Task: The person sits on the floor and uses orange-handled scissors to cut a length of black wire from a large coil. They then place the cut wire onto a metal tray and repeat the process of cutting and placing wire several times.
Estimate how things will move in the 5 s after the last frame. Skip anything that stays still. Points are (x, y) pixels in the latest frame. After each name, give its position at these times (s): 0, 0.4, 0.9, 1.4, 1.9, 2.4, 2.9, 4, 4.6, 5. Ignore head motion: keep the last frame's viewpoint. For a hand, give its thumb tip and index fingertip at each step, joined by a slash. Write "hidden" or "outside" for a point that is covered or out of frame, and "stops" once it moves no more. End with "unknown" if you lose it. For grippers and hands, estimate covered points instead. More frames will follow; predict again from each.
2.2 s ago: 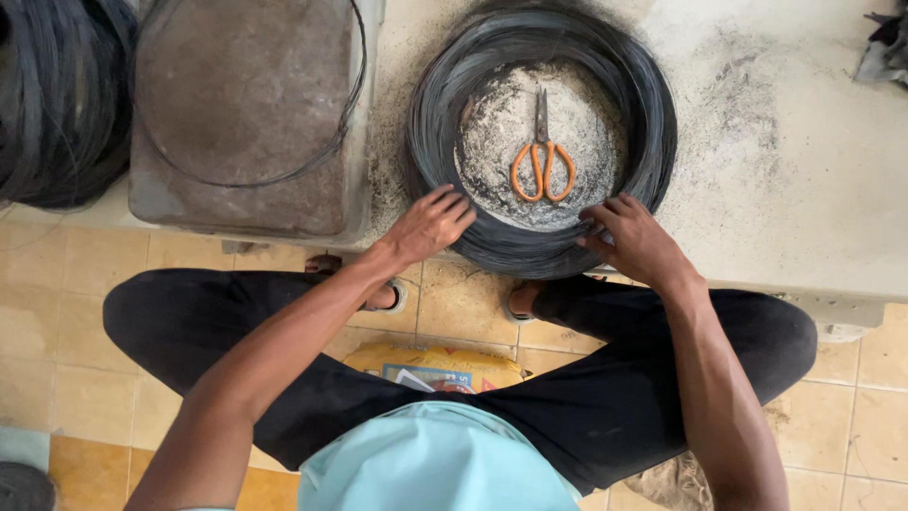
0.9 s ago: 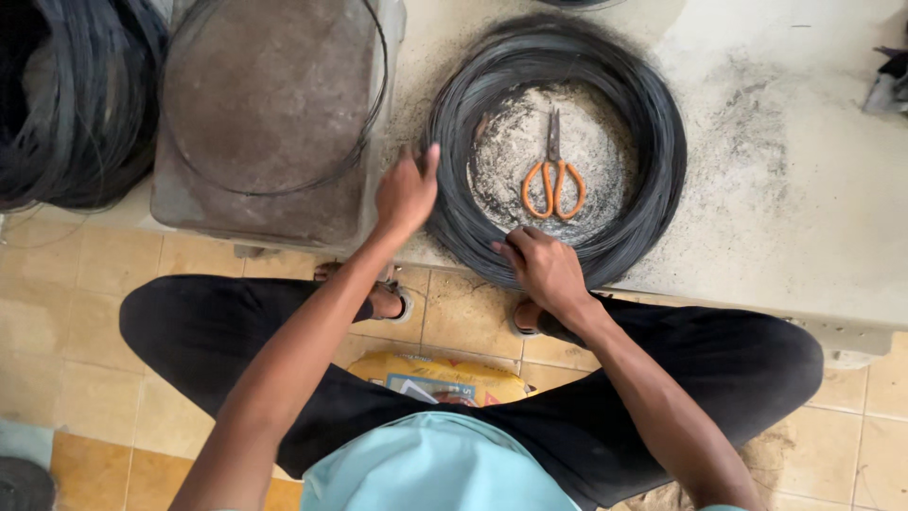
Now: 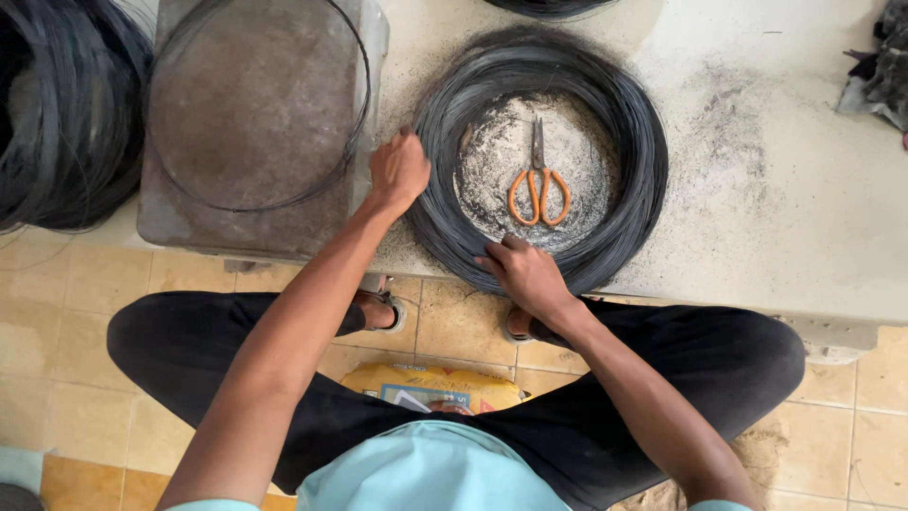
looped bundle of black wire: hidden hidden hidden hidden hidden hidden hidden (503, 163) (519, 161) (531, 161)
left hand: (419, 153)/(411, 143) (422, 143)/(414, 132) (432, 122)/(429, 129) (423, 124)/(428, 130) (422, 106)/(432, 120) (421, 119)/(415, 116) (422, 105)/(435, 113) (421, 121)/(419, 86) (450, 129)/(437, 93) (449, 128)/(439, 84)
right hand: (483, 261)/(491, 257) (486, 264)/(491, 256) (489, 262)/(498, 254) (491, 277)/(500, 257) (476, 265)/(488, 207) (474, 258)/(490, 214) (494, 193)/(507, 170) (450, 73)/(441, 85) (461, 74)/(448, 78) (477, 83)/(468, 89)

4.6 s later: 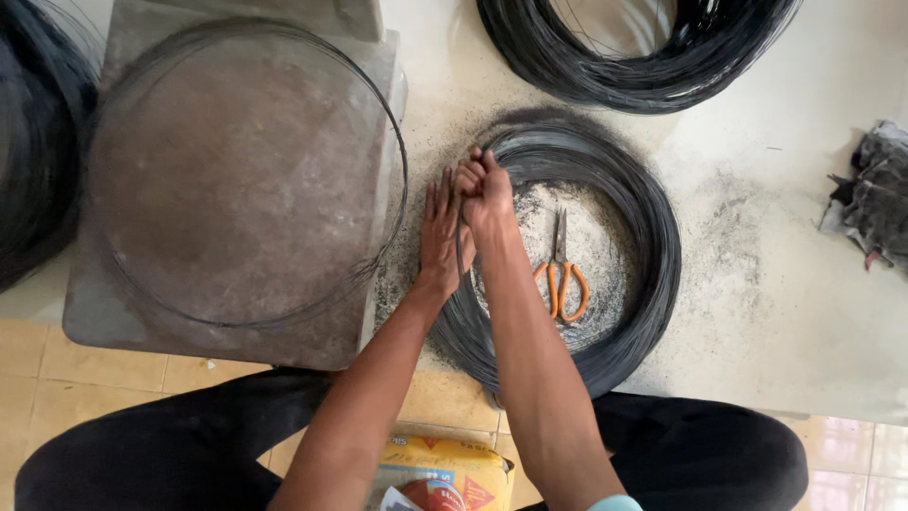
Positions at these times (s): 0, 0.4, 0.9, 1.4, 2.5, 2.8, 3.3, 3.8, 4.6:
looped bundle of black wire: (546, 255) (555, 252) (560, 255) (566, 249) (621, 254) (606, 252) (616, 271) (623, 268) (649, 271)
left hand: (479, 218)/(471, 179) (478, 216)/(476, 172) (476, 204)/(475, 169) (477, 206)/(472, 170) (576, 190)/(583, 182) (564, 191)/(575, 186) (525, 171)/(534, 179) (515, 173)/(522, 174) (535, 408)/(571, 382)
right hand: (489, 152)/(479, 158) (502, 160)/(495, 168) (513, 162)/(506, 169) (565, 164)/(561, 178) (571, 225)/(584, 227) (694, 268)/(696, 276) (756, 296)/(734, 303) (752, 308)/(752, 320) (821, 308)/(797, 281)

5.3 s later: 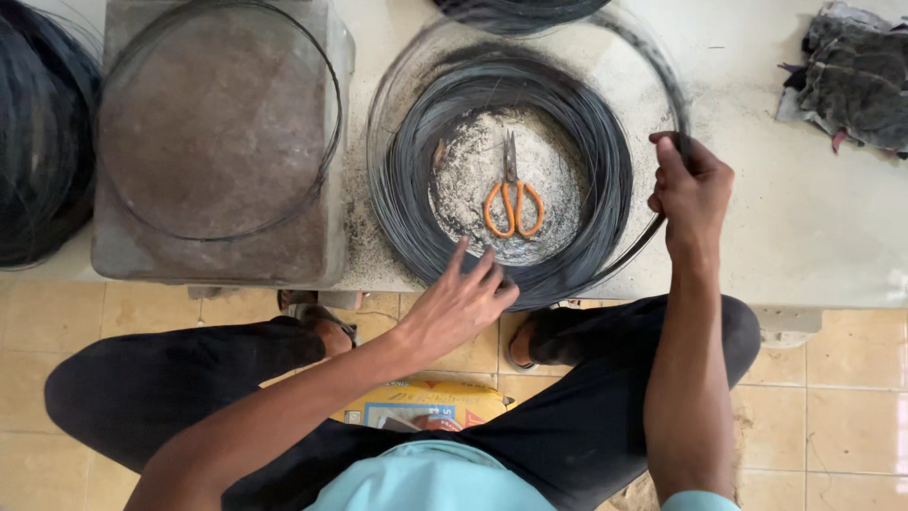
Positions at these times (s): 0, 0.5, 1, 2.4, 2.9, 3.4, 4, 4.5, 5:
looped bundle of black wire: (528, 145) (514, 170) (509, 172) (548, 96) (489, 69) (271, 75) (203, 83) (245, 108) (250, 133)
left hand: (491, 298)/(505, 287) (459, 289)/(486, 279) (462, 242)/(497, 234) (458, 289)/(499, 279) (423, 303)/(456, 294) (283, 278)/(325, 261) (194, 248)/(233, 230) (200, 249)/(221, 227) (290, 268)/(275, 223)
right hand: (663, 139)/(654, 139) (633, 172)/(633, 183) (585, 255)/(625, 202) (751, 188)/(704, 203) (725, 141)/(682, 158) outside/(415, 3) (257, 6)/(253, 22) (365, 83)/(384, 96) (408, 239)/(421, 225)

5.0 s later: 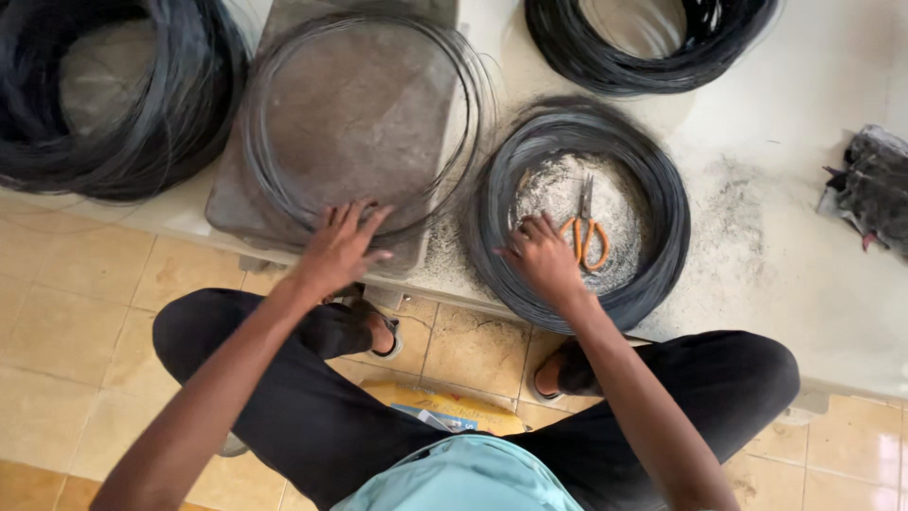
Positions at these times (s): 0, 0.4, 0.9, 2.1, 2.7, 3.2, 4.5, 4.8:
left hand: (395, 251)/(394, 208) (507, 264)/(516, 244) (490, 275)/(508, 260) (523, 213)/(515, 213) (509, 226)/(505, 224) (505, 201)/(494, 206) (493, 167)/(500, 156) (492, 170)/(511, 143)
right hand: (498, 248)/(511, 238) (521, 258)/(516, 250) (586, 236)/(575, 242) (558, 240)/(539, 243) (579, 246)/(574, 232) (557, 245)/(551, 230) (583, 215)/(582, 218) (599, 207)/(601, 201)

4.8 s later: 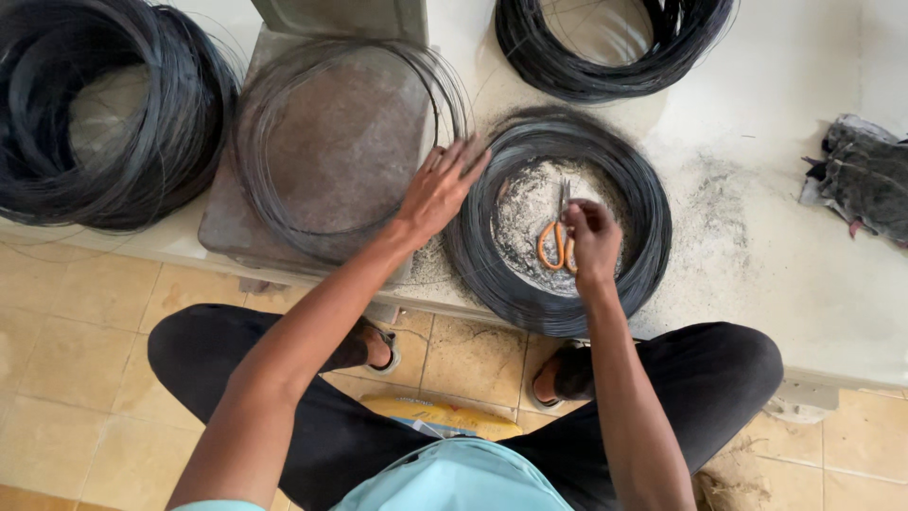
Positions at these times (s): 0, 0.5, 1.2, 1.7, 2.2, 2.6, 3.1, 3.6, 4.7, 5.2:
looped bundle of black wire: (349, 149) (342, 150) (331, 151) (333, 146) (331, 144) (329, 150) stops
thin black wire strand: (582, 156) (589, 146) (751, 198) (772, 174) (754, 228) stops
left hand: (465, 179)/(480, 152) (454, 180)/(425, 136) (442, 175)/(425, 151) (452, 180)/(432, 147) (451, 190)/(429, 156) (437, 185)/(425, 158) (491, 266)/(486, 245) (472, 265)/(481, 251) (479, 277)/(487, 264) (475, 281)/(491, 251)
right hand: (571, 208)/(573, 203) (648, 208)/(645, 197) (897, 240)/(904, 242) outside (758, 276)/(747, 287) (510, 258)/(518, 268) (509, 268)/(519, 261) (571, 252)/(581, 258) (500, 250)/(497, 246) (769, 266)/(766, 264)

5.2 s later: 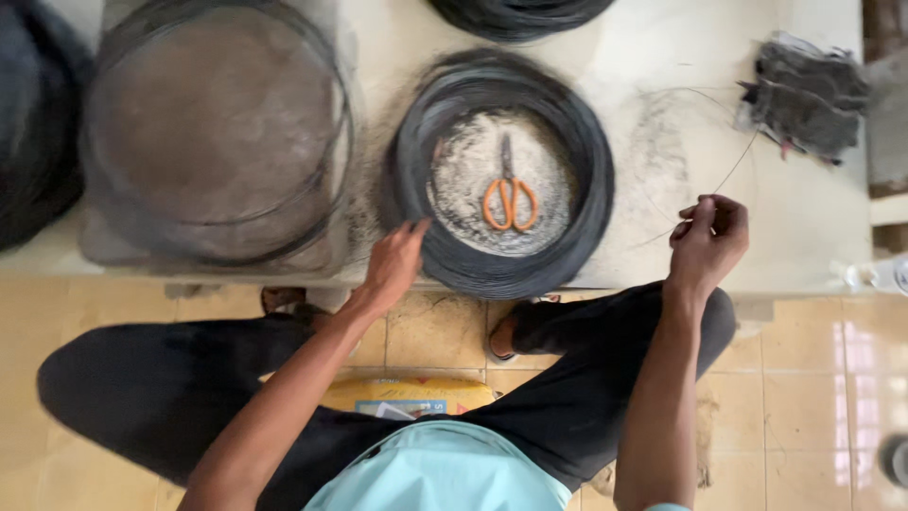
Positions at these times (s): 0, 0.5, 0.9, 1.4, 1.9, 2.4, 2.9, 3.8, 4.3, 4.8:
orange-handled scissors: (508, 187) (508, 187) (501, 189) (542, 237) (458, 243) (459, 242) (454, 239) (485, 201) (478, 202) (478, 202)
thin black wire strand: (702, 163) (689, 149) stops
left hand: (415, 255)/(428, 221) (428, 237)/(435, 223) (433, 247)/(441, 228) (428, 247)/(431, 225) (430, 247)/(429, 219) (430, 242)/(433, 215) (430, 248)/(432, 218) (413, 212)/(417, 211) (364, 175)/(353, 154) (326, 199)/(311, 181)
right hand: (704, 201)/(701, 200) (604, 217)/(605, 209) (490, 215)/(509, 220) (520, 259)/(522, 247) (444, 250)/(463, 253) (448, 257)/(465, 272) (442, 240)/(455, 267) (478, 220)/(494, 223) (378, 223)/(375, 219) (366, 177)/(365, 176)

